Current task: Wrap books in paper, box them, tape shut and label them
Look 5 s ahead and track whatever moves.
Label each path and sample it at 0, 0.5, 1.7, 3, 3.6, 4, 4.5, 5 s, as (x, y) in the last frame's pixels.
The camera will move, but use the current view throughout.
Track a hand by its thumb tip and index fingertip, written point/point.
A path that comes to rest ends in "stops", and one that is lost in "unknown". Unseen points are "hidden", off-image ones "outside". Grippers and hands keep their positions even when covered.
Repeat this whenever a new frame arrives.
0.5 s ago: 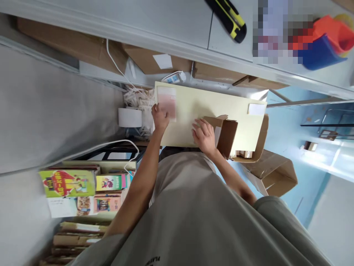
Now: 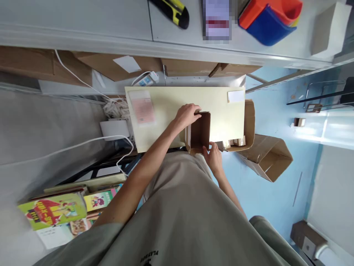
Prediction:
small cardboard box: (198, 132) (203, 111) (201, 107) (201, 107) (203, 108) (202, 108) (200, 109) (200, 112)
pink wrapped book: (143, 108) (143, 108) (140, 105) (200, 103) (197, 110) stops
left hand: (201, 116)/(201, 112) (179, 109)/(178, 110) unknown
right hand: (204, 146)/(207, 144) (220, 101)/(218, 101) (145, 111)/(144, 110) (215, 96)/(208, 94) (219, 100)/(213, 99) (218, 110)/(214, 104) (213, 116)/(214, 104) (213, 119)/(212, 107)

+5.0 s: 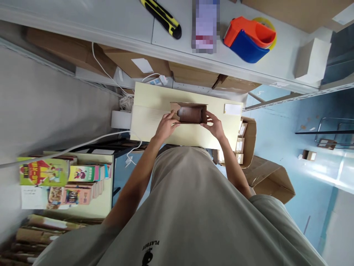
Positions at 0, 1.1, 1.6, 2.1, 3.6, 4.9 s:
small cardboard box: (191, 114) (190, 114) (189, 112) (189, 113) (194, 120) (197, 119)
left hand: (179, 124)/(180, 124) (177, 115)/(174, 101) (176, 115)/(176, 109) (173, 112)/(174, 111) (177, 115)/(178, 113) (224, 76)/(232, 73)
right hand: (200, 122)/(203, 112) (204, 117)/(209, 104) (203, 116)/(202, 112) (202, 113)/(202, 115) (209, 120)/(208, 122) (233, 51)/(243, 42)

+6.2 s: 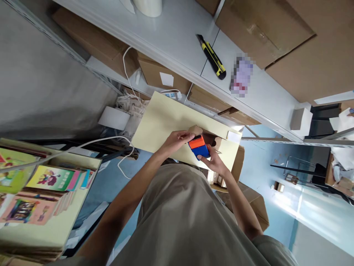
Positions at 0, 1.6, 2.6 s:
orange and blue tape dispenser: (199, 146) (211, 139) (212, 144)
right hand: (196, 155)/(201, 152) (199, 140)/(214, 145) (200, 145)/(213, 146)

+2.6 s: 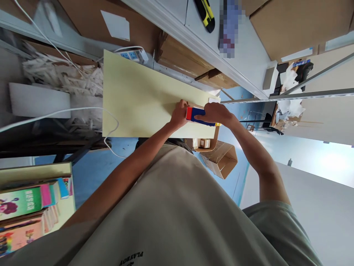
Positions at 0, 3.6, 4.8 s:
small cardboard box: (191, 109) (169, 105) (173, 114)
orange and blue tape dispenser: (200, 115) (196, 120) (201, 139)
left hand: (193, 116)/(191, 111) (158, 114)/(147, 107) (199, 140)/(191, 139)
right hand: (192, 119)/(203, 117) (197, 118)/(191, 123) (202, 148)/(199, 136)

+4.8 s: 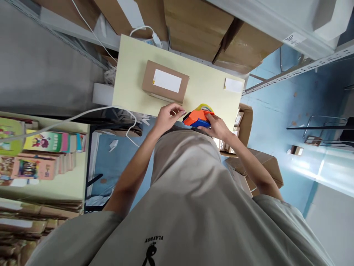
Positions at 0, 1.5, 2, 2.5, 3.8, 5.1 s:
small cardboard box: (165, 83) (165, 83) (166, 80) (171, 87) hidden (181, 84)
orange and blue tape dispenser: (199, 118) (201, 110) (201, 112) (197, 117) (209, 104) (205, 104)
left hand: (187, 111)/(182, 113) (172, 100)/(169, 102) (179, 91)/(178, 99) (177, 100)/(172, 103) unknown
right hand: (197, 128)/(201, 117) (197, 115)/(204, 109) (198, 116)/(203, 113) (195, 124)/(196, 119) (207, 110)/(207, 103) (204, 109)/(202, 106)

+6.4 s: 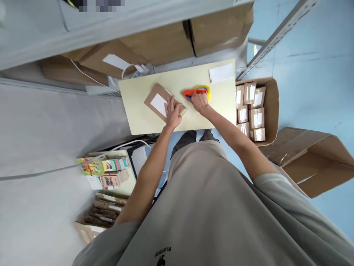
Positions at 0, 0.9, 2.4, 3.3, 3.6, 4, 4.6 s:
small cardboard box: (164, 104) (147, 107) (161, 106) (168, 101) (175, 93) stops
orange and blue tape dispenser: (197, 93) outside outside stops
left hand: (180, 116)/(182, 107) (174, 16)/outside (153, 98)/(156, 102) (160, 110)/(162, 109) (165, 110)/(166, 108) (161, 102)/(162, 96) (182, 93)/(184, 90)
right hand: (194, 99)/(194, 99) outside unknown

